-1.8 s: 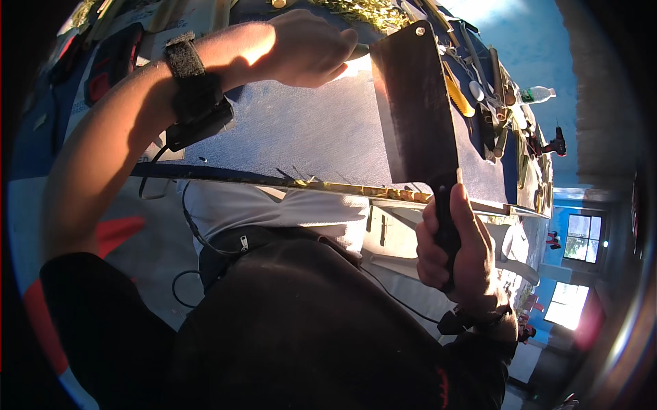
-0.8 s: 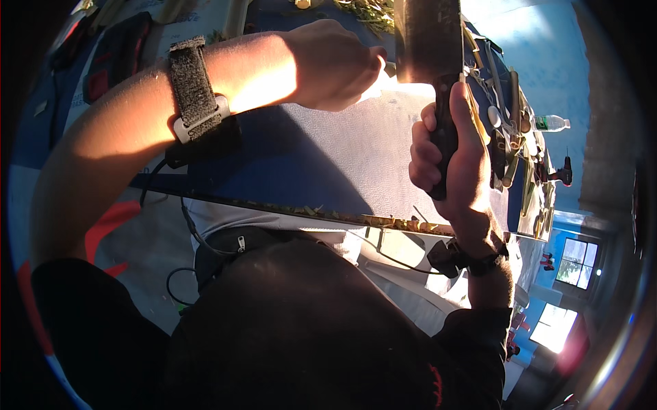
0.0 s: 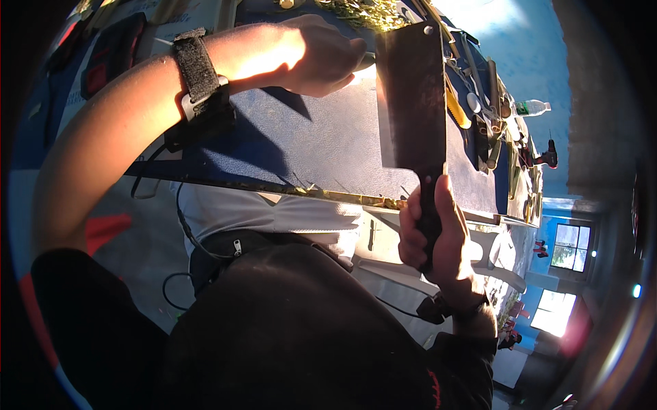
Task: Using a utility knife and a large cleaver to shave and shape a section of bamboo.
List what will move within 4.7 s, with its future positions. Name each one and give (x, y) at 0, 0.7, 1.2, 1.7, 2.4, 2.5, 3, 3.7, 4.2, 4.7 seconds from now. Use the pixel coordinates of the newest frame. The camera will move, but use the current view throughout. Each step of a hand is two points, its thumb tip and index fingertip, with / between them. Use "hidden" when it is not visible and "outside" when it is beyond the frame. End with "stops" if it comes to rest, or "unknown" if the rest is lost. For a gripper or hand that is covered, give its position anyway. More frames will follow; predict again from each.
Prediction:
large cleaver with black handle: (416, 123) (405, 33) (416, 130) (414, 105) (409, 60) (410, 85) (413, 115) (402, 32) (415, 130) (409, 88)
green bamboo section: (368, 65) (374, 65) (369, 65) (373, 61) (376, 64) (376, 62) (377, 59) (381, 63) (379, 61) (377, 57)
right hand: (448, 172)/(414, 212) (449, 83)/(416, 116) (453, 181)/(416, 219) (456, 151)/(421, 191) (456, 105)/(422, 141) (456, 130)/(420, 168) (460, 163)/(420, 201) (451, 72)/(420, 107) (453, 181)/(416, 219) (453, 125)/(418, 166)

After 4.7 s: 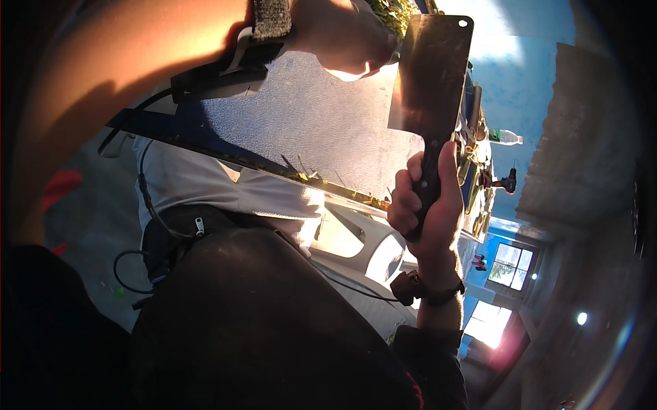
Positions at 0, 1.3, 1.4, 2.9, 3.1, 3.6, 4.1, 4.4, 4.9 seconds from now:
large cleaver with black handle: (431, 102) (458, 144) (460, 140) hidden outside outside outside outside outside
green bamboo section: (393, 59) (394, 68) (398, 70) hidden outside (457, 102) (452, 120) stops
yellow and black utility knife: (452, 127) (452, 127) (452, 127) (452, 127) (452, 127) (443, 117) (456, 119) (442, 118) (437, 110)
left hand: (357, 66)/(361, 53) (344, 60)/(351, 36) (344, 63)/(347, 40) unknown
right hand: (453, 144)/(414, 173) (450, 197)/(408, 225) (454, 192)/(413, 220) outside (323, 21)/(337, 20) (432, 121)/(439, 117) (425, 136)/(437, 112) (411, 133)/(419, 110) (410, 119)/(411, 106)

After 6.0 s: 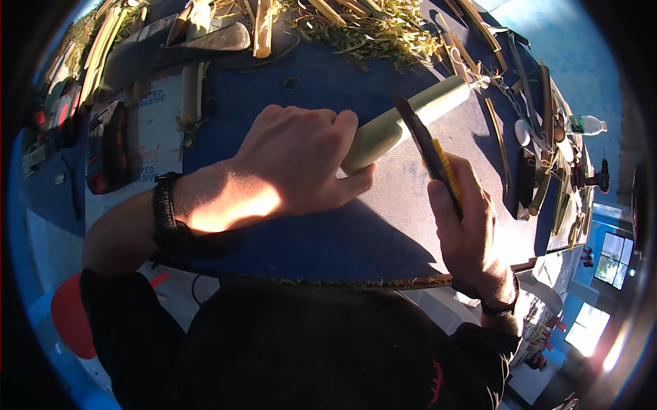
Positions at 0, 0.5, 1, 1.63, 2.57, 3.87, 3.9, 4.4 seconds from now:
yellow and black utility knife: (434, 159) (417, 175) (430, 182) (426, 187) (418, 187) (413, 196) (413, 190) (416, 180)
right hand: (432, 189)/(433, 159) (425, 204)/(418, 149) (425, 218)/(432, 184) (423, 214)/(430, 191) (412, 216)/(419, 176) (414, 216)/(425, 155) (414, 215)/(425, 155) (420, 215)/(426, 155)

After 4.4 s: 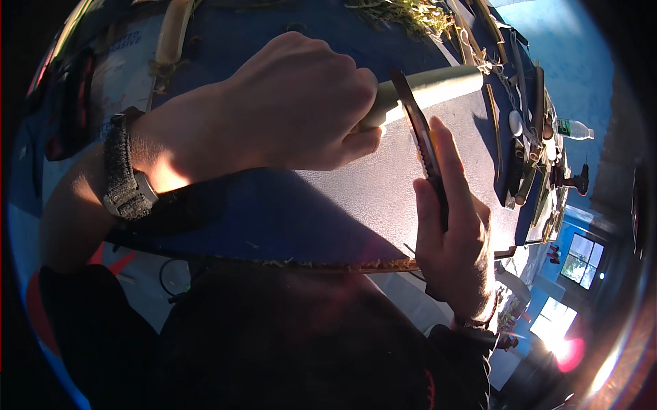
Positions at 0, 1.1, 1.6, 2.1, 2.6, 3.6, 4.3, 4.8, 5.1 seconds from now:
green bamboo section: (413, 93) (412, 91) (408, 80) (409, 81) (411, 83) (409, 85) (408, 82) (408, 86) (413, 85)
yellow and black utility knife: (427, 152) (426, 163) (414, 146) (415, 151) (414, 149) (417, 172) (415, 147) (419, 182) (424, 173)
left hand: (360, 127)/(328, 110) (367, 131)/(341, 90) (370, 116)/(338, 87) (370, 117)/(336, 83) (373, 117)/(333, 87) (376, 121)/(342, 82) (367, 118)/(326, 80) (362, 115)/(324, 72) (357, 119)/(321, 76)
right hand: (427, 191)/(440, 126) (420, 196)/(441, 136) (407, 180)/(429, 118) (412, 185)/(437, 122) (408, 181)/(434, 118) (412, 196)/(438, 136) (407, 180)/(431, 119) (413, 211)/(434, 155) (417, 207)/(439, 153)

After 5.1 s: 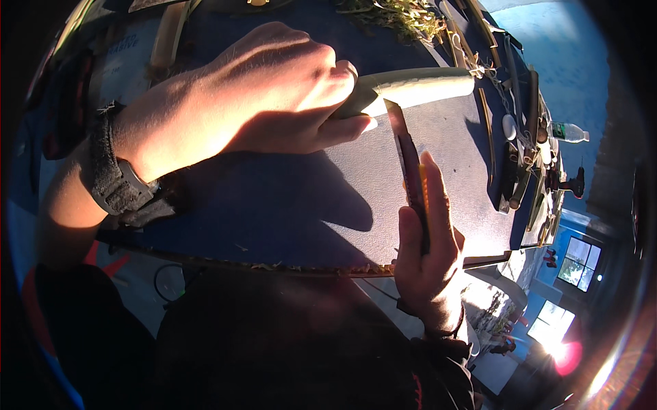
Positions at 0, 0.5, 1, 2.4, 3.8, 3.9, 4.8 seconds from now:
green bamboo section: (402, 89) (401, 90) (402, 95) (405, 106) (408, 110) (408, 109) (400, 126)
yellow and black utility knife: (414, 176) (410, 172) (409, 166) (412, 157) (413, 201) (411, 202) (418, 181)
left hand: (347, 124)/(312, 81) (341, 126)/(320, 77) (342, 129)/(334, 76) (365, 136)/(360, 87) (350, 132)/(360, 82) (344, 127)/(357, 91) (319, 138)/(320, 89)
right hand: (408, 211)/(429, 157) (405, 205)/(425, 148) (407, 201)/(426, 144) (399, 183)/(408, 180) (400, 228)/(406, 221) (397, 229)/(408, 213) (408, 224)/(411, 201)

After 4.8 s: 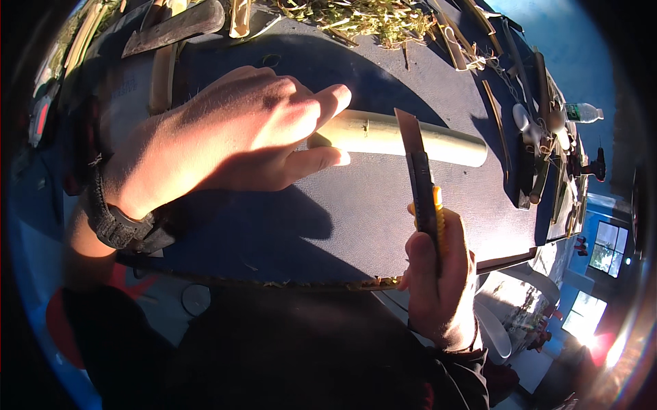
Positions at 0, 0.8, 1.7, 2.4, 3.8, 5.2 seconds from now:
green bamboo section: (398, 135) (401, 139) (401, 129) (399, 117) (406, 131) (404, 124)
yellow and black utility knife: (423, 190) (432, 166) (402, 173) (396, 181) (400, 196) (387, 187)
left hand: (319, 157)/(313, 109) (352, 142)/(355, 126) (339, 151)/(350, 107) (351, 163)/(331, 118) (330, 149)/(346, 114) (345, 139)/(337, 109)
right hand: (415, 234)/(418, 210) (418, 209)/(428, 186) (389, 210)/(403, 184) (381, 220)/(406, 190) (383, 230)/(402, 222) (378, 229)/(403, 158)

